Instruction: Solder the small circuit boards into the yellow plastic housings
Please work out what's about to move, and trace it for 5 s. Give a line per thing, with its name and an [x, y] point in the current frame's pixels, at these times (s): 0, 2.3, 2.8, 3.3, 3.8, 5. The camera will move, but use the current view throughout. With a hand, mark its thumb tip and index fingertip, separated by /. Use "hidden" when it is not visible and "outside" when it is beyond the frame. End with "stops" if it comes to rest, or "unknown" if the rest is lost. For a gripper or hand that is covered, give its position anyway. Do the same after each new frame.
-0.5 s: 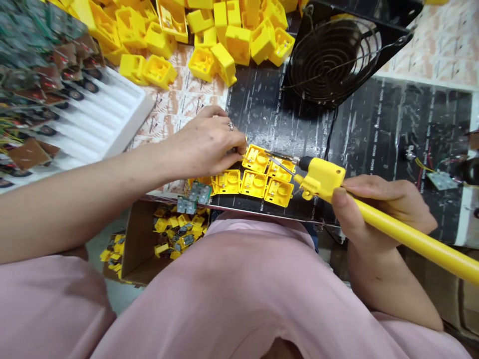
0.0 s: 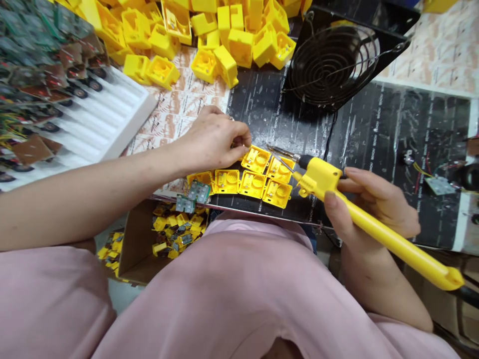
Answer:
yellow soldering gun: [350, 206] hidden [358, 193] [337, 200] [416, 252] [345, 244]
small wired circuit board: hidden [36, 88] [279, 206] [273, 216] hidden hidden
left hand: [243, 146]/[243, 150] outside/[24, 93] [287, 179]/[283, 181] [298, 172]/[285, 172] [235, 178]/[236, 178] [249, 182]/[234, 189]

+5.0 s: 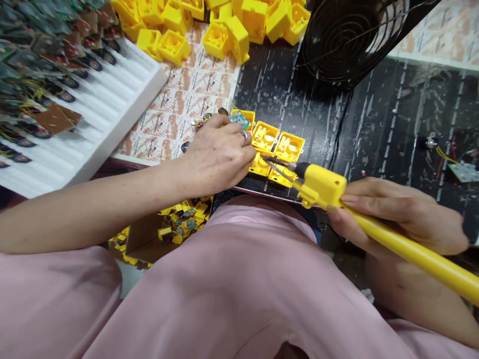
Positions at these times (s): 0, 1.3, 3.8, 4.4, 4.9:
yellow soldering gun: [356, 214] [348, 208] [385, 173] [415, 150] [426, 150]
small wired circuit board: hidden hidden outside [305, 102] [321, 169]
left hand: [254, 159]/[239, 167] [248, 148]/[244, 159] [140, 39]/[152, 70] [322, 121]/[305, 133] [322, 193]/[291, 201]
right hand: [317, 202]/[329, 212] [317, 198]/[333, 186] [357, 183]/[401, 117] [341, 165]/[373, 154] [317, 184]/[383, 165]

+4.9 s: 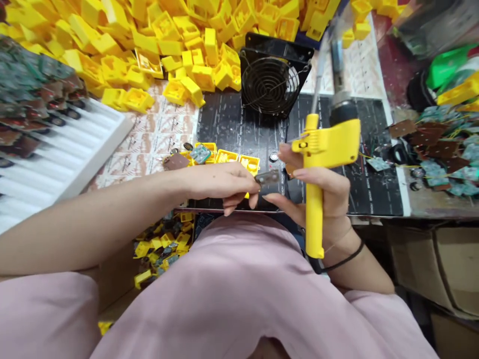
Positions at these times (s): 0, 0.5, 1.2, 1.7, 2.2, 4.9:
yellow soldering gun: [318, 160] [332, 153] [335, 174] [323, 193] [313, 210] [323, 195]
small wired circuit board: [268, 182] [275, 173] [239, 182] hidden hidden hidden
left hand: [272, 201]/[251, 212] [274, 172]/[273, 162] [254, 158]/[241, 159] [237, 161]/[232, 168] [239, 169]/[231, 169] [237, 157]/[238, 161]
right hand: [269, 194]/[292, 175] [284, 166]/[308, 162] [290, 186]/[306, 182] unknown

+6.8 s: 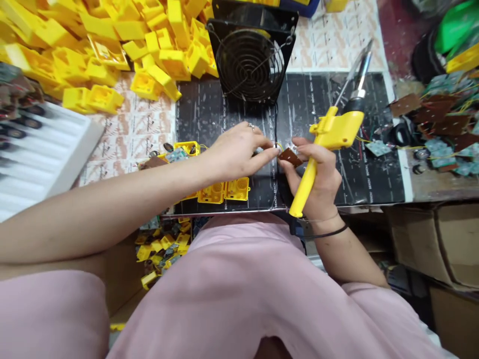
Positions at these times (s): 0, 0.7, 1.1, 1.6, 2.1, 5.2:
yellow soldering gun: [328, 143] [315, 169] [344, 214] [311, 227] [319, 222] hidden
left hand: [274, 150]/[270, 155] [188, 157]/[186, 170] [218, 177]/[222, 183] [223, 179]/[217, 185] [223, 178]/[218, 185] [225, 187]/[220, 196]
right hand: [279, 162]/[290, 149] [268, 184]/[275, 184] [327, 225]/[341, 174] [281, 222]/[290, 220] [286, 218]/[298, 219] unknown

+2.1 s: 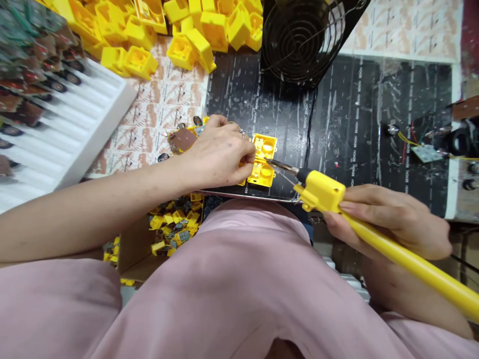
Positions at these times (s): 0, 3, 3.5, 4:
yellow soldering gun: [356, 219] hidden [362, 221] [367, 218]
left hand: [248, 160]/[240, 167] [248, 170]/[240, 178] [248, 170]/[239, 177] [248, 159]/[242, 166]

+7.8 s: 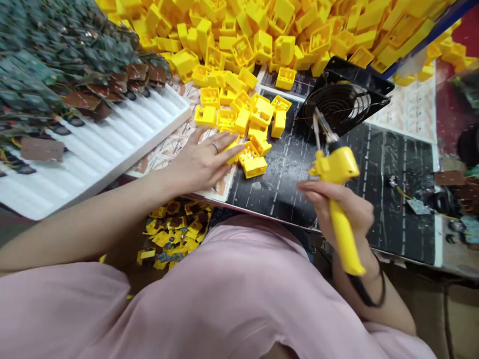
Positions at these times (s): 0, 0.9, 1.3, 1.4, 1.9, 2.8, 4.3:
yellow soldering gun: [335, 184] [315, 183] [317, 184] [320, 185] [284, 119] [328, 149] [322, 166]
yellow plastic housing: [245, 154] [271, 205] [260, 201] stops
yellow plastic housing: [255, 167] [290, 197] [290, 197] [292, 196] [283, 203] stops
yellow plastic housing: hidden [248, 155] [248, 155] [248, 155] [248, 154] [268, 174] [268, 174]
yellow plastic housing: hidden [261, 146] [261, 146] [261, 146] [259, 141] [291, 173] [296, 182]
yellow plastic housing: hidden [214, 158] [214, 158] [214, 158] hidden hidden [205, 164]
left hand: [232, 164]/[244, 150] [264, 216]/[271, 189] [242, 197]/[270, 190] [247, 201]/[264, 186] [249, 162]/[247, 148] unknown
right hand: [302, 195]/[297, 190] [281, 210]/[291, 188] [290, 208]/[295, 193] [288, 208]/[294, 192] [264, 150]/[262, 135] [298, 169]/[299, 157] [292, 192]/[298, 173]

